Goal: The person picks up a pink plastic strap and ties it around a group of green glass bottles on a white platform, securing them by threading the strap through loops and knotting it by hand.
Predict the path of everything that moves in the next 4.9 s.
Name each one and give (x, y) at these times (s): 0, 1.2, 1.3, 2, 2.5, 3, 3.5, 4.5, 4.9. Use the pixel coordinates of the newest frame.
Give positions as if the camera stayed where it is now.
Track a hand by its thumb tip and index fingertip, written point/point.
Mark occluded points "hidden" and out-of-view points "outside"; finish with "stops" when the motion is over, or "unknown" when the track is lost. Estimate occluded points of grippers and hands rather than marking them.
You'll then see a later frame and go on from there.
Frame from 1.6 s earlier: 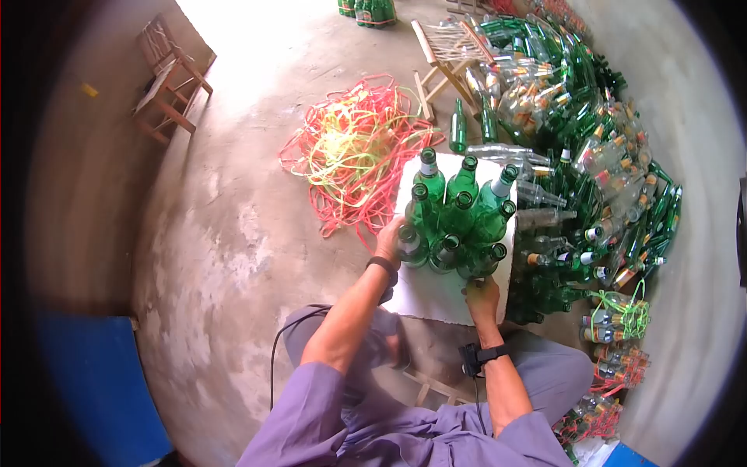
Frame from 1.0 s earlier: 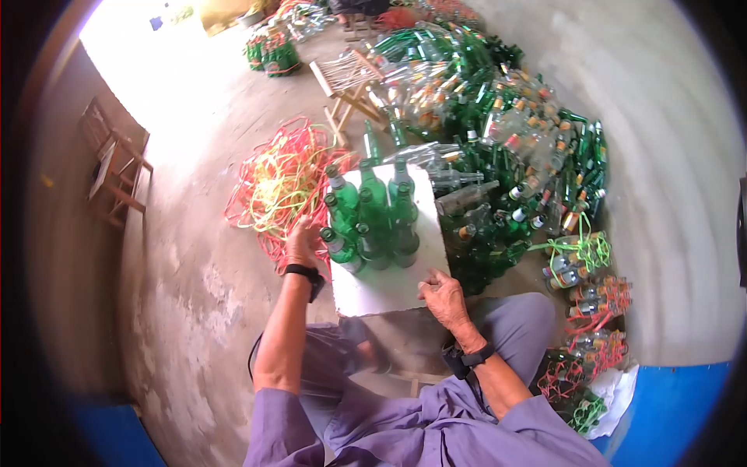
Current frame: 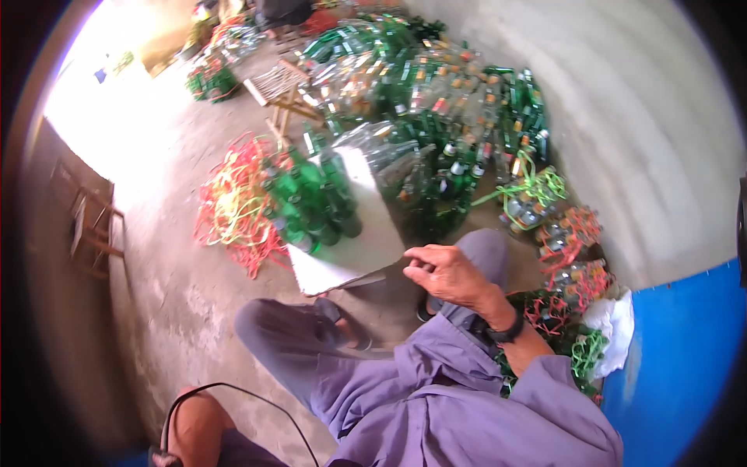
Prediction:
pink plastic strap: hidden hidden hidden hidden hidden (289, 265) (289, 260) (197, 228) (149, 208)

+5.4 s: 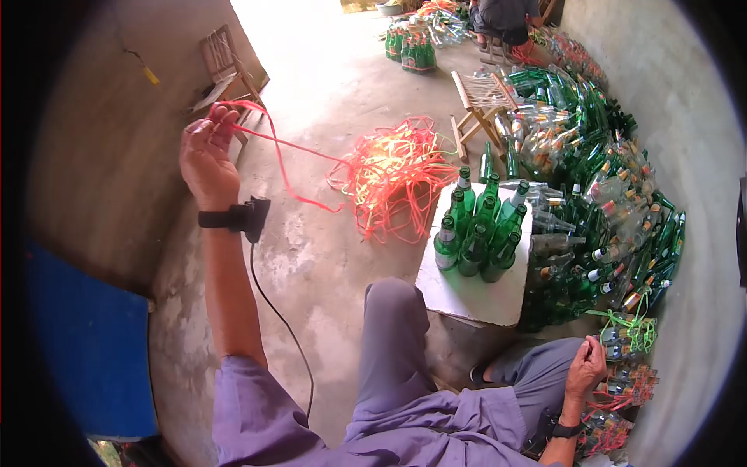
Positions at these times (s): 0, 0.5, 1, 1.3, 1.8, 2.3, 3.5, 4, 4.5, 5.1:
pink plastic strap: (275, 140) (280, 134) (431, 330) (460, 349) (441, 300) (447, 314) (470, 336) (457, 336) (470, 332) (440, 301)
left hand: (204, 124)/(209, 117) (202, 109)/(214, 103) (439, 415)/(448, 411) (415, 412)/(419, 408) (438, 306)/(431, 293) (443, 330)/(446, 312) (459, 351)/(462, 333) (437, 354)/(442, 344) (418, 338)/(421, 330) (361, 224)/(367, 225)
right hand: (588, 343)/(590, 338) (558, 336)/(556, 332) (427, 295)/(417, 303) (455, 310)/(446, 312) (444, 348)/(437, 345) (457, 330)/(458, 321) (473, 349)/(469, 341) (466, 341)/(461, 336) (493, 331)/(487, 329) (479, 326)/(472, 323)

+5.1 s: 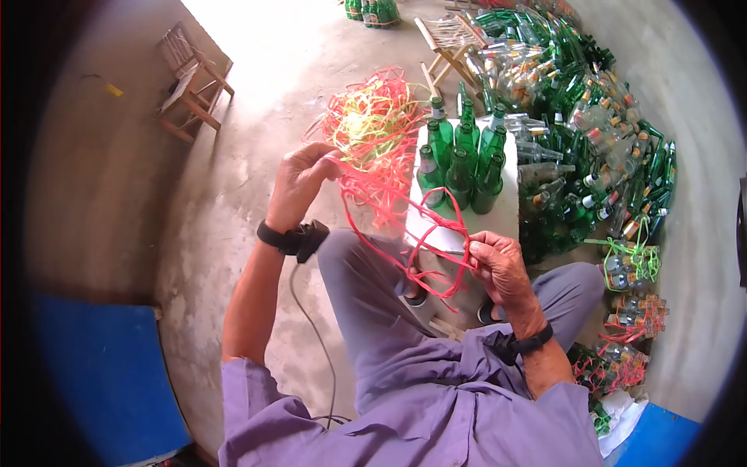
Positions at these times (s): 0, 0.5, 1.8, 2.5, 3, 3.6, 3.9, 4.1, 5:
pink plastic strap: (426, 224) (420, 214) (501, 204) (461, 169) (436, 163) (437, 204) (445, 222) (457, 234) (481, 277)
left hand: (334, 159)/(340, 160) (348, 156)/(380, 172) (363, 208)/(372, 190) (234, 116)/(251, 109) (172, 112)/(205, 103) (138, 191)/(140, 181) (171, 229)/(175, 224) (248, 275)/(248, 265) (459, 275)/(466, 260)
right hand: (473, 247)/(465, 246) (465, 244)/(458, 244) (609, 223)/(596, 223) (620, 237)/(607, 236) (619, 240)/(608, 238) (601, 231)/(592, 231) (587, 231)/(579, 230) (573, 235)/(565, 233) (507, 266)/(495, 270)

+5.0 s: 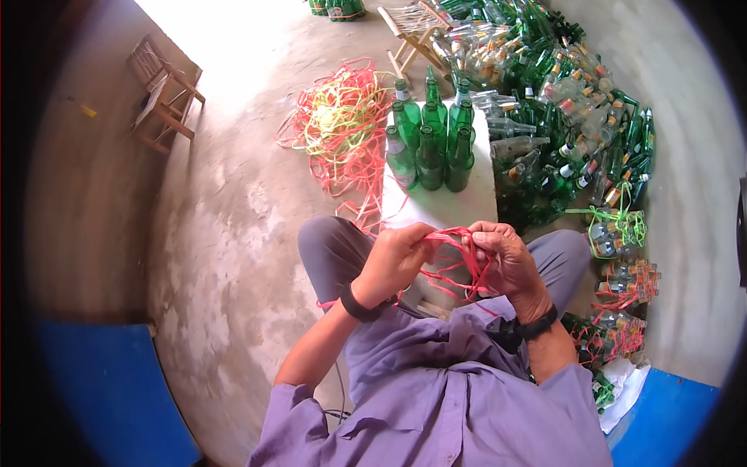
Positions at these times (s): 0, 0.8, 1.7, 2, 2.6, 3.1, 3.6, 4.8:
pink plastic strap: (455, 248) (428, 229) (405, 234) (405, 237) (402, 242) (398, 244) (398, 238) (417, 229)
left hand: (433, 248)/(438, 233) (395, 212)/(409, 218) (337, 195)/(370, 199) (332, 189)/(366, 203) (343, 190)/(382, 214) (359, 199)/(394, 217) (371, 204)/(407, 221) (395, 225)/(414, 229)
right hand: (479, 233)/(468, 239) (490, 235)/(487, 239) (491, 233)/(492, 244) (492, 230)/(490, 234) (437, 265)/(433, 244) (398, 292)/(400, 289) (399, 276)/(393, 274) (442, 243)/(435, 232)

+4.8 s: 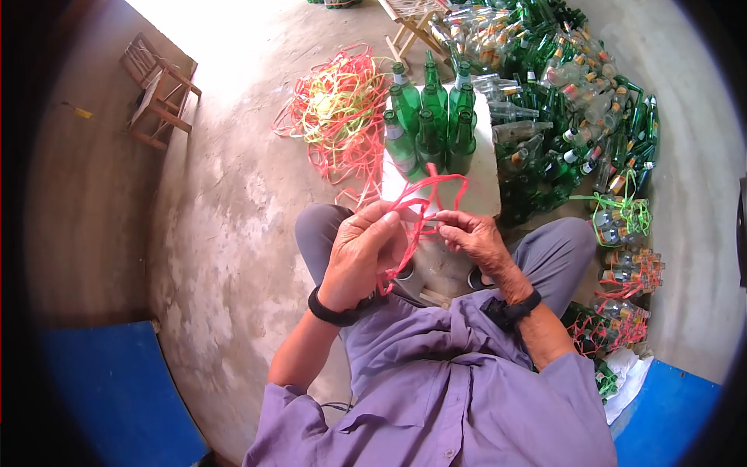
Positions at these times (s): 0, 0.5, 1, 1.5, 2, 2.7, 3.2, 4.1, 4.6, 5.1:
pink plastic strap: (418, 217) (434, 206) (424, 206) (410, 210) (396, 234) (406, 265) (433, 256) (418, 242) (383, 251) (401, 259)
left hand: (393, 215)/(414, 218) (389, 212)/(412, 215) (366, 215)/(376, 212) (340, 218)/(348, 213) (274, 211)/(282, 204) (261, 235)/(253, 220) (401, 288)/(405, 272) (347, 251)/(350, 252) (286, 213)/(296, 211) (266, 210)/(279, 208)
right hand: (444, 231)/(437, 220) (425, 235)/(410, 231) (446, 229)/(438, 227) (475, 219)/(467, 216) (488, 217)/(483, 212) (482, 218)/(474, 214) (475, 215)/(467, 222) (498, 214)/(489, 217) (474, 230)/(467, 236) (499, 219)/(494, 219)

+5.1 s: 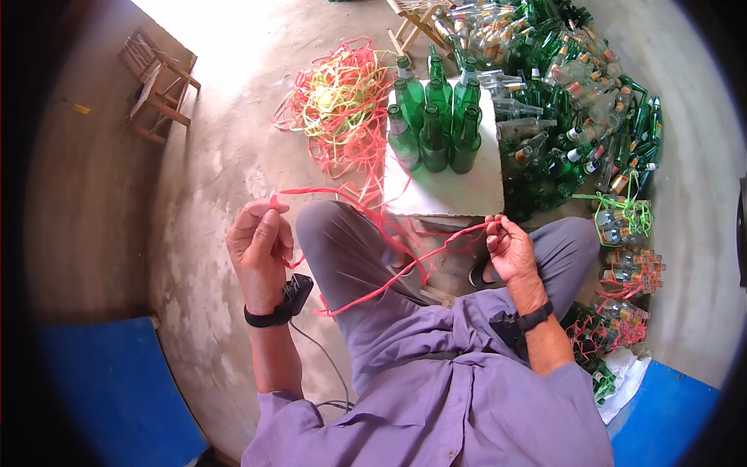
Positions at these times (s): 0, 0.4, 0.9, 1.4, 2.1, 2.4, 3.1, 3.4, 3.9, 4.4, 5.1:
pink plastic strap: (406, 259) (416, 262) (445, 261) (450, 263) (300, 154) (224, 132) (175, 134) (239, 176) (311, 189) (358, 119) (294, 58)
left hand: (266, 208)/(280, 207) (279, 211)/(291, 210) (390, 251)/(392, 225) (416, 305)/(426, 278) (222, 153)/(216, 135) (158, 116)/(160, 108) unknown
right hand: (504, 218)/(499, 218) (528, 206)/(518, 204) (562, 191)/(546, 187) (555, 180)/(543, 173) (507, 169)/(493, 168) (447, 161)/(424, 162) (356, 72)/(310, 76) (417, 93)/(394, 92) (430, 113)/(411, 114) (495, 85)/(471, 85) (540, 103)/(520, 97)

